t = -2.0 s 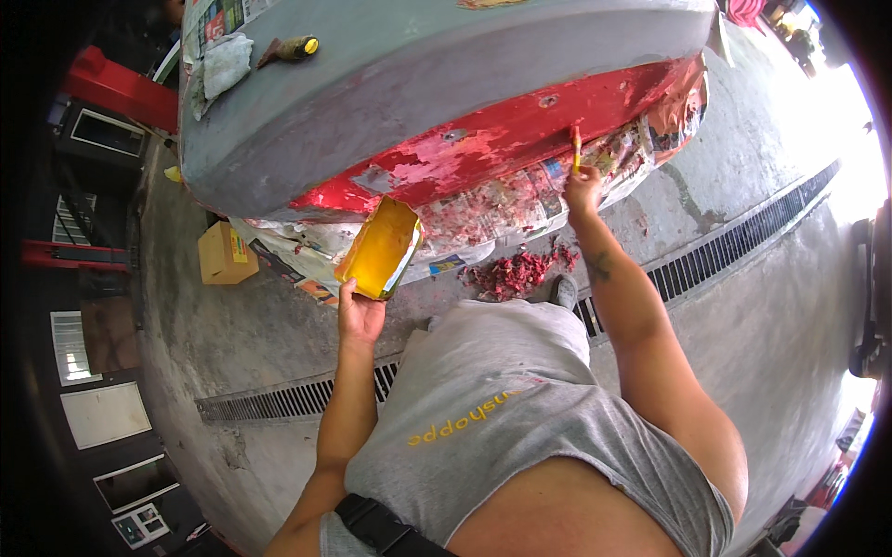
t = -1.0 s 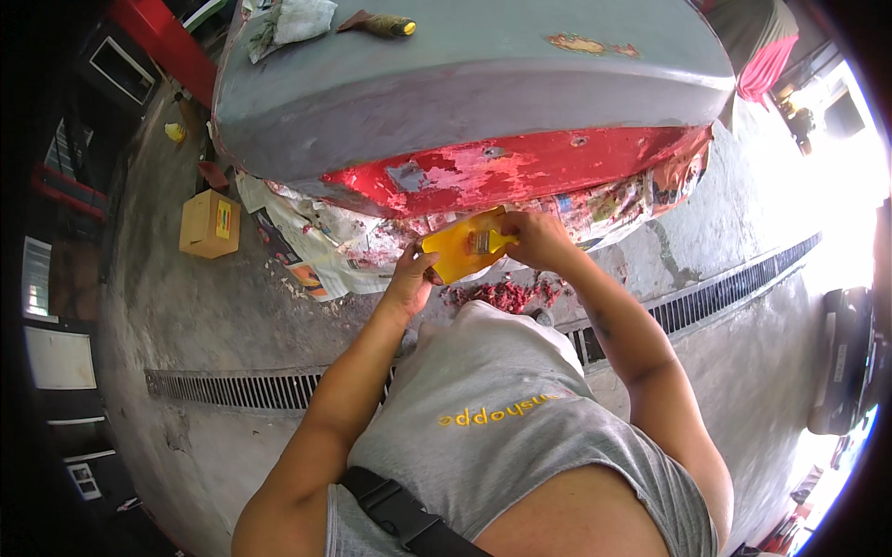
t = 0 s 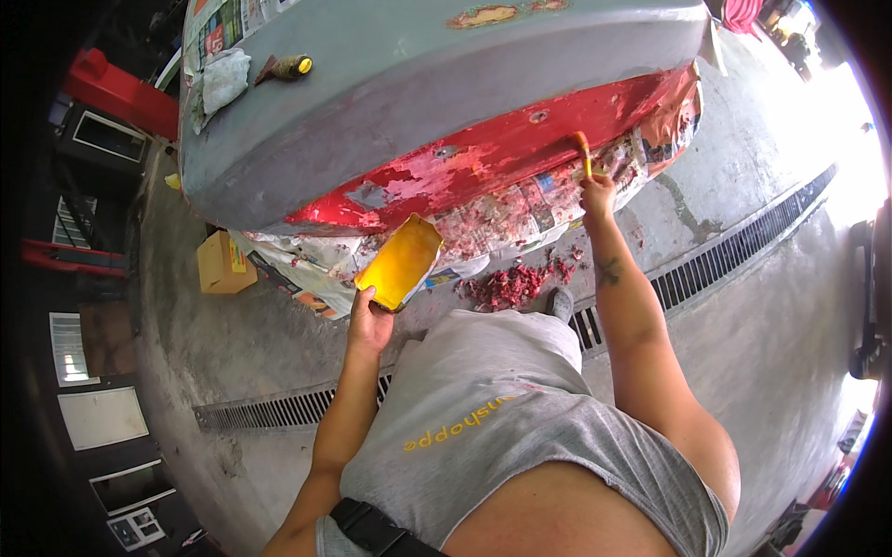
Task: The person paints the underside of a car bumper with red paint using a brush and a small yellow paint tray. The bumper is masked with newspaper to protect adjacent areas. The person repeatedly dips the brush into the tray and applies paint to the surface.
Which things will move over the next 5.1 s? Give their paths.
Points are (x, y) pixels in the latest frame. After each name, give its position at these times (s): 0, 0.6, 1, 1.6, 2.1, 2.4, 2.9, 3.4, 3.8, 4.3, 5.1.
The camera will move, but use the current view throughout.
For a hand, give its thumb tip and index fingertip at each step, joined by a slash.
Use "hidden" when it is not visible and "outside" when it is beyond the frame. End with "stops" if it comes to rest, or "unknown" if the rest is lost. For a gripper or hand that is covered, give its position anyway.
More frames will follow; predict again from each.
yellow plastic paint tray: (400, 262) (382, 264) (387, 263) (380, 259) (376, 266) (367, 272) (372, 275) (374, 263) (388, 268) (395, 265) (384, 273)
yellow-handled paintbrush: (585, 157) (448, 218) (561, 155) (595, 158) (520, 194) (453, 226) (575, 176) (504, 209) (608, 165) (538, 187) (503, 210)
left hand: (371, 289)/(376, 268) (354, 292)/(360, 272) (359, 290)/(368, 270) (352, 288)/(360, 267) (349, 295)/(354, 273) (341, 300)/(346, 279) (347, 307)/(353, 286) (348, 294)/(353, 273) (363, 301)/(364, 278) (370, 298)/(374, 275) (357, 300)/(364, 280)
right hand: (585, 176)/(585, 176) (462, 229)/(464, 227) (554, 171)/(557, 172) (598, 174)/(595, 174) (511, 205)/(509, 204) (454, 242)/(453, 240) (570, 191)/(572, 191) (509, 225)/(509, 220) (612, 173)/(608, 171) (538, 194)/(534, 197) (520, 214)/(517, 218)

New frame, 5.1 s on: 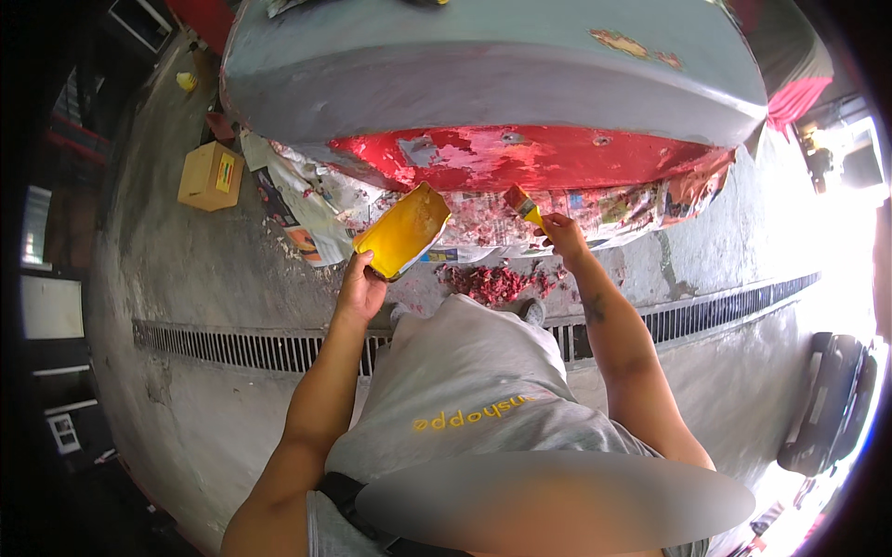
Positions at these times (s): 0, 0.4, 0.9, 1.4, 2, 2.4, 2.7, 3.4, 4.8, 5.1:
yellow plastic paint tray: (401, 233) (422, 235) (446, 240) (469, 241) (460, 244) (468, 250) (461, 247) (451, 241) (451, 232) (458, 231)
yellow-handled paintbrush: (528, 210) (498, 214) (504, 222) (534, 229) (518, 243) (540, 239) (556, 219) (517, 216) hidden hidden
left hand: (367, 252)/(377, 233) (388, 254)/(394, 234) (411, 248)/(417, 232) (431, 246)/(436, 230) (422, 248)/(431, 231) (429, 253)/(436, 237) (423, 254)/(429, 240) (411, 247)/(422, 228) (420, 232)/(421, 221) (430, 231)/(428, 218)
right hand: (544, 220)/(538, 222) (523, 224)/(512, 212) (544, 230)/(515, 222) (573, 234)/(548, 227) (541, 242)/(534, 233) (560, 233)/(560, 231) (573, 220)/(575, 225) (535, 226)/(536, 217) (496, 207)/(500, 206) (497, 204)/(501, 201)

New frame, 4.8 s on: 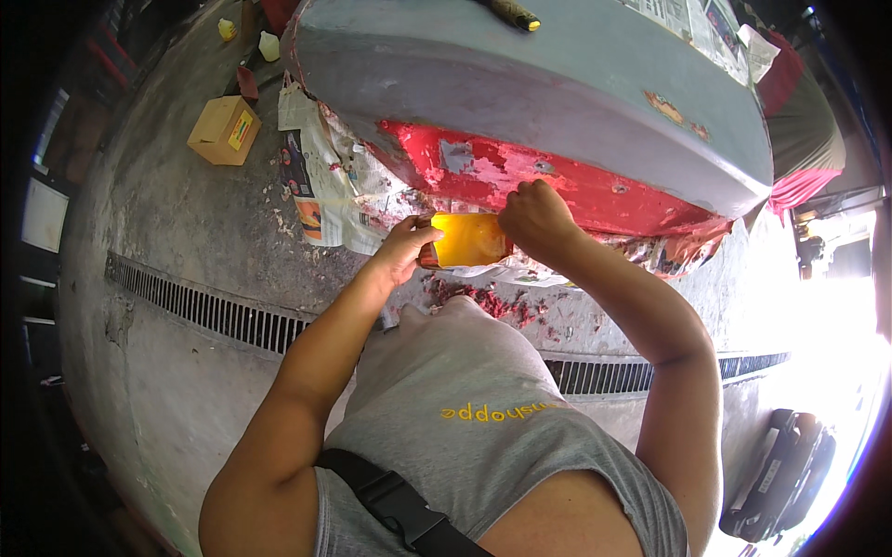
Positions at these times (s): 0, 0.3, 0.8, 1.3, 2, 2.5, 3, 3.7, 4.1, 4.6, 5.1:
yellow plastic paint tray: (467, 240) (474, 240) (486, 245) (485, 252) (469, 248) (409, 246) (377, 247) (368, 251) (350, 258) (345, 266) (363, 248)
yellow-handled paintbrush: hidden hidden (530, 241) (529, 267) (526, 257) (499, 232) (531, 226) (529, 240) (456, 220) (458, 222) (540, 250)
left hand: (439, 232)/(440, 222) (448, 233)/(447, 221) (460, 232)/(458, 217) (459, 238)/(457, 221) (435, 245)/(442, 231) (375, 253)/(385, 239) (343, 263)/(354, 246) (335, 267)/(345, 250) (318, 275)/(328, 259) (315, 283)/(323, 267) (330, 262)/(342, 249)
right hand: (518, 225)/(522, 225) (518, 222)/(522, 221) (551, 223)/(546, 225) (545, 264)/(542, 263) (530, 275)/(528, 265) (500, 249)/(498, 245) (532, 243)/(527, 242) (526, 256)/(528, 249) (461, 236)/(464, 229) (461, 241)/(466, 235) (534, 261)/(538, 254)

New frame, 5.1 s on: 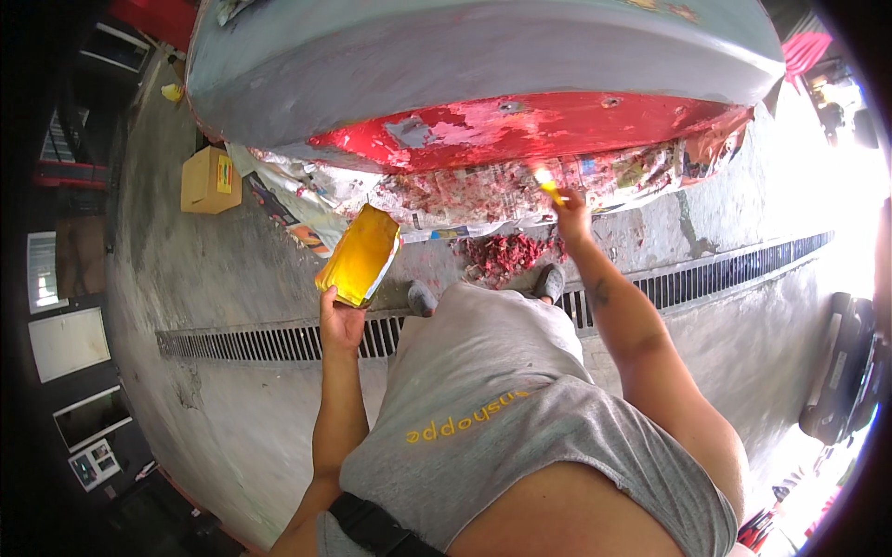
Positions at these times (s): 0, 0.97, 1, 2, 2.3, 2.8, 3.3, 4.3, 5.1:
yellow plastic paint tray: (360, 256) (355, 251) (355, 251) (365, 251) (368, 252) (386, 241) (417, 216) (438, 222) (417, 223)
yellow-handled paintbrush: (549, 188) (576, 171) (581, 173) (617, 169) (545, 166) (467, 190) (480, 207) (477, 207) (536, 129)
right hand: (546, 202)/(549, 192) (578, 189)/(577, 186) (578, 190)/(578, 187) (611, 183)/(614, 180) (534, 181)/(538, 179) (492, 201)/(487, 187) (523, 209)/(504, 205) (506, 208)/(501, 197) (542, 153)/(536, 150)

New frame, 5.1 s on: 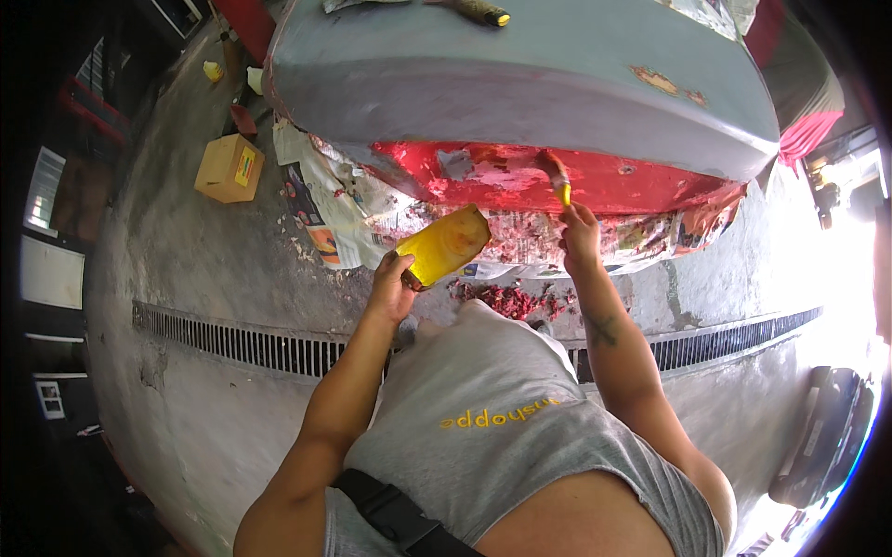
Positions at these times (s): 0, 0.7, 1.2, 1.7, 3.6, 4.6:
yellow plastic paint tray: (443, 246) (430, 249) (428, 245) (426, 243) (490, 251) (413, 252)
yellow-handled paintbrush: (560, 184) (509, 192) (575, 186) (573, 182) (520, 246) (463, 176)
left hand: (410, 254)/(415, 240) (398, 259)/(405, 247) (392, 255)/(401, 241) (389, 253)/(399, 240) (463, 248)/(469, 230) (379, 267)/(388, 247)
right hand: (562, 205)/(557, 202) (521, 212)/(519, 208) (580, 208)/(577, 205) (559, 205)/(560, 201) (539, 247)/(544, 239) (474, 197)/(475, 192)

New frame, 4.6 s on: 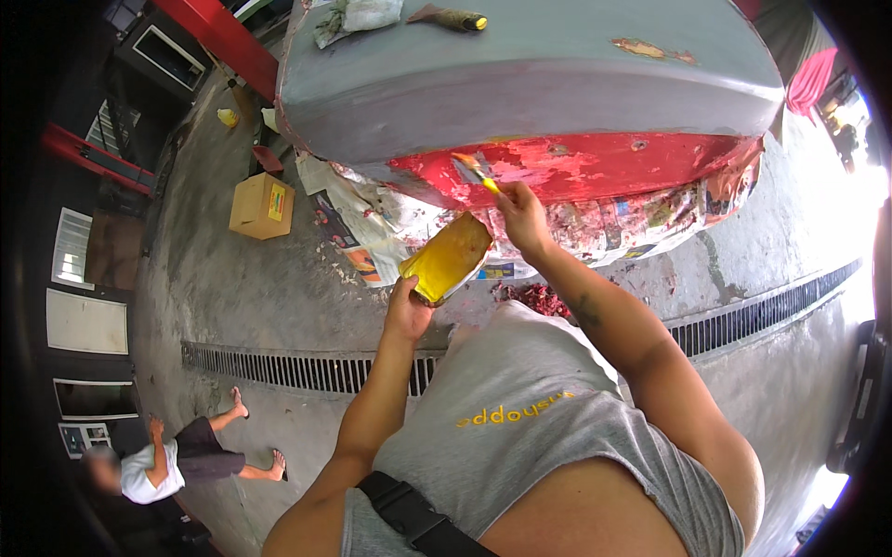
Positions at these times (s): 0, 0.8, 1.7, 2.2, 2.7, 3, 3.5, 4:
yellow plastic paint tray: (446, 259) (421, 263) (420, 268) (425, 260) (436, 255) (435, 251) (450, 245) (452, 236)
yellow-handled paintbrush: (482, 178) (450, 172) (436, 193) (486, 187) (603, 173) (492, 180) (651, 165) (624, 158)
left hand: (414, 277)/(422, 257) (392, 286)/(400, 268) (391, 289)/(400, 272) (396, 282)/(404, 267) (404, 275)/(414, 257) (402, 270)/(412, 255) (415, 263)/(427, 247) (417, 252)/(428, 239)
right hand: (496, 197)/(497, 192) (464, 192)/(471, 187) (442, 206)/(450, 193) (502, 202)/(503, 190) (592, 195)/(601, 188) (493, 199)/(503, 187) (633, 180)/(640, 179) (622, 173)/(625, 172)

